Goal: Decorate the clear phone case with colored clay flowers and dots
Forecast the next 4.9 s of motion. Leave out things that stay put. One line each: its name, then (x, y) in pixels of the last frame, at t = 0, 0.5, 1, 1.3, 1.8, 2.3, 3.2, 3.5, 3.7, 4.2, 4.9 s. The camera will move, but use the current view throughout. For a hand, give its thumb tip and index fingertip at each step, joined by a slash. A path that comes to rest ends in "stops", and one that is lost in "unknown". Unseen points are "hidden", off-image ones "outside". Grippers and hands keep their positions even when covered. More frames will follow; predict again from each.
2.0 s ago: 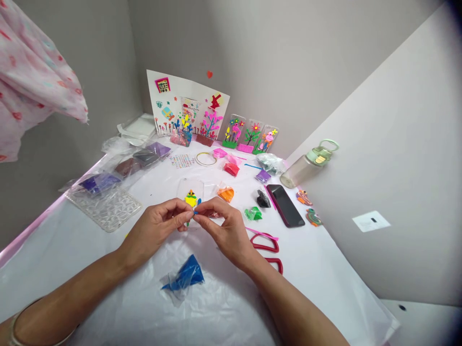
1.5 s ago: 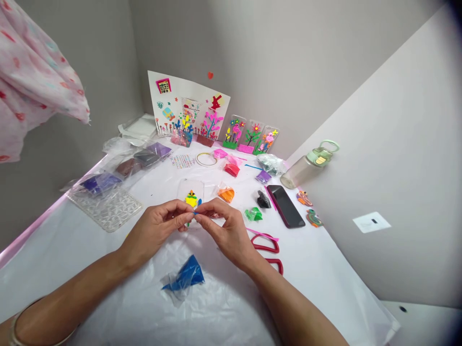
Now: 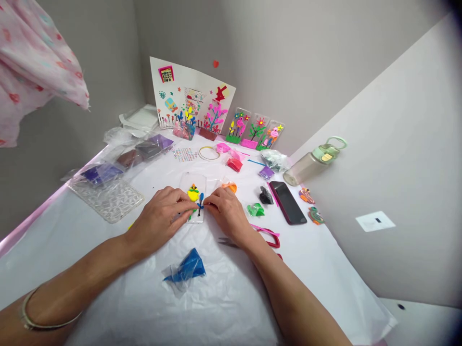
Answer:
pink sculpting tool: (265, 230) (265, 230) (265, 230) (265, 230) (260, 227) (256, 225) (226, 177) (223, 193) (218, 197) (214, 201) (215, 204)
left hand: (191, 210)/(198, 210) (193, 213)/(201, 212) (193, 215)/(200, 211) (194, 214)/(200, 213) (195, 212)/(202, 210) (195, 224)/(185, 224) (179, 203)/(184, 196) (171, 210)/(180, 202) (171, 215)/(183, 200) (173, 218)/(183, 207) (175, 222)/(180, 209)
right hand: (206, 204)/(202, 206) (203, 204)/(201, 206) (205, 206)/(202, 208) (206, 207)/(201, 208) (221, 198)/(217, 198) (266, 225)/(263, 234) (223, 178)/(214, 188) (215, 194)/(212, 193) (212, 195)/(207, 196) (216, 203)/(206, 198) (216, 207)/(207, 201)

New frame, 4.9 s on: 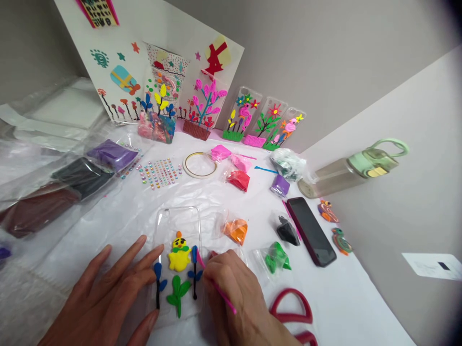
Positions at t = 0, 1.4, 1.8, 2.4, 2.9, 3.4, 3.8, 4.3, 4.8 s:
pink sculpting tool: (216, 284) (213, 282) (214, 283) (208, 286) (217, 279) (211, 281) (212, 289) (221, 293) (229, 296)
right hand: (218, 287)/(202, 291) (220, 278)/(196, 277) (220, 283)/(197, 284) (219, 293)/(198, 298) (216, 275)/(202, 280) (213, 278)/(196, 284) (213, 285)/(196, 292) (220, 292)/(199, 293) (225, 290)/(207, 298)

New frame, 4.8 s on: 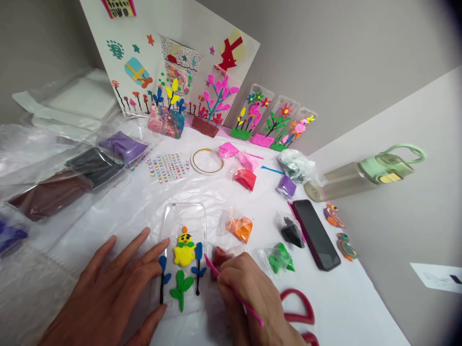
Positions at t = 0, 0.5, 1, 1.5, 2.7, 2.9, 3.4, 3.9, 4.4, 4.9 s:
pink sculpting tool: (234, 291) (219, 297) (227, 296) (215, 291) (224, 294) (221, 295) (250, 302) (222, 319) (210, 312) (212, 304)
right hand: (230, 285)/(212, 292) (219, 298)/(200, 304) (223, 296)/(205, 307) (225, 299)/(201, 306) (228, 299)/(207, 307) (223, 299)/(206, 307) (234, 299)/(228, 302) (215, 309)/(204, 316) (208, 303)/(197, 314) (213, 303)/(204, 318)

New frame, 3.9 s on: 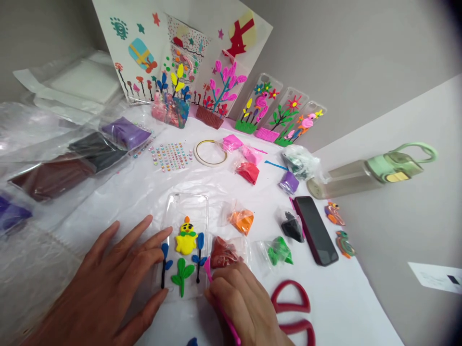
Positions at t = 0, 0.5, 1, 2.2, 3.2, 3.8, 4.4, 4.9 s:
pink sculpting tool: (222, 304) (210, 297) (211, 289) (245, 283) (243, 272) (237, 271) (269, 320) (241, 313)
left hand: (158, 284)/(166, 263) (159, 289)/(168, 264) (158, 284)/(167, 262) (158, 282)/(165, 264) (157, 282)/(167, 259) (156, 284)/(165, 263) (158, 281)/(166, 263) (147, 277)/(163, 257)
right hand: (214, 295)/(204, 300) (208, 289)/(197, 299) (213, 289)/(203, 302) (237, 276)/(226, 285) (235, 275)/(229, 280) (234, 271)/(226, 282) (254, 297)/(250, 292) unknown

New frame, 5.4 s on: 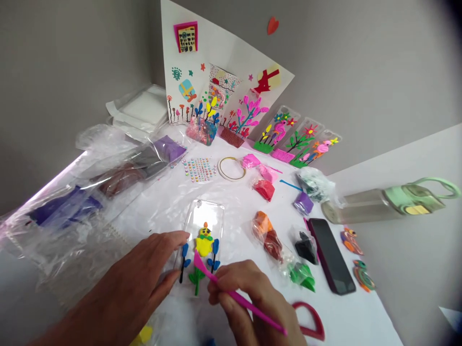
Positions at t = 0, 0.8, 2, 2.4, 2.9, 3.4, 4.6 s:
pink sculpting tool: (238, 297) (210, 281) (204, 291) (212, 284) (209, 285) (208, 289) (201, 292)
left hand: (174, 268)/(187, 241) (175, 269)/(194, 245) (184, 267)/(199, 246) (182, 267)/(199, 244) (181, 267)/(197, 246) (184, 268)/(199, 249) (184, 269)/(198, 252)
right hand: (216, 297)/(210, 298) (214, 295)/(195, 278) (205, 287)/(193, 295) (215, 288)/(195, 266) (214, 291)/(194, 278) (212, 287)/(195, 290) (205, 286)/(191, 300)

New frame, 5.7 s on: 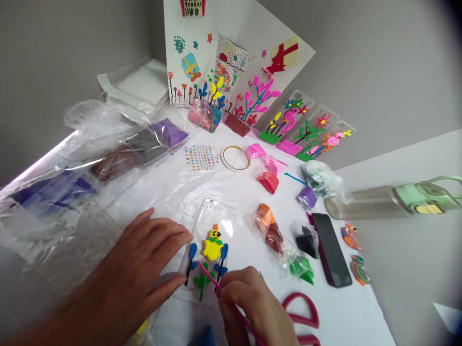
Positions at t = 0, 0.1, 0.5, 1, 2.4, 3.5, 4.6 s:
pink sculpting tool: (232, 304) (237, 307) (231, 276) (225, 272) (232, 294) (219, 306) (213, 309)
left hand: (182, 261)/(197, 242) (182, 270)/(196, 246) (184, 282)/(196, 244) (180, 276)/(195, 243) (179, 275)/(197, 246) (179, 285)/(195, 246) (183, 287)/(195, 246)
right hand: (227, 292)/(217, 307) (229, 290)/(223, 307) (225, 276)/(217, 287) (223, 274)/(212, 280) (223, 290)/(213, 293) (208, 303)/(201, 302) (211, 300)/(196, 302)

